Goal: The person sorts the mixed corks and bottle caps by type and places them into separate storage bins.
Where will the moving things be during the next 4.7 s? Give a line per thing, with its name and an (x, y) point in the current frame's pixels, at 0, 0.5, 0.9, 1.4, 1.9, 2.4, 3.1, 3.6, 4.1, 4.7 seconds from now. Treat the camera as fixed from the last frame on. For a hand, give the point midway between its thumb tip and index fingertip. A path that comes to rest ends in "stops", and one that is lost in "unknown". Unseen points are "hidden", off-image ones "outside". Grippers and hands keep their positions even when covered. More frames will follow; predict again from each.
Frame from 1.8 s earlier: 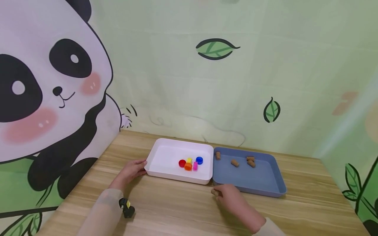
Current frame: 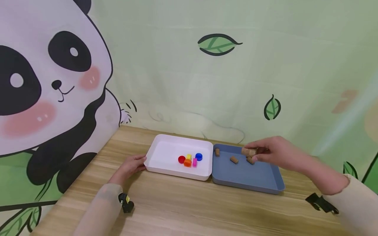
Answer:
brown cork: (248, 151) (256, 123) (253, 108) (245, 118) (240, 131) (240, 144) (239, 153) (237, 156) (238, 157) hidden
right hand: (241, 151) (249, 125) (246, 110) (239, 118) (234, 130) (233, 143) (233, 152) (233, 154) (234, 156) unknown

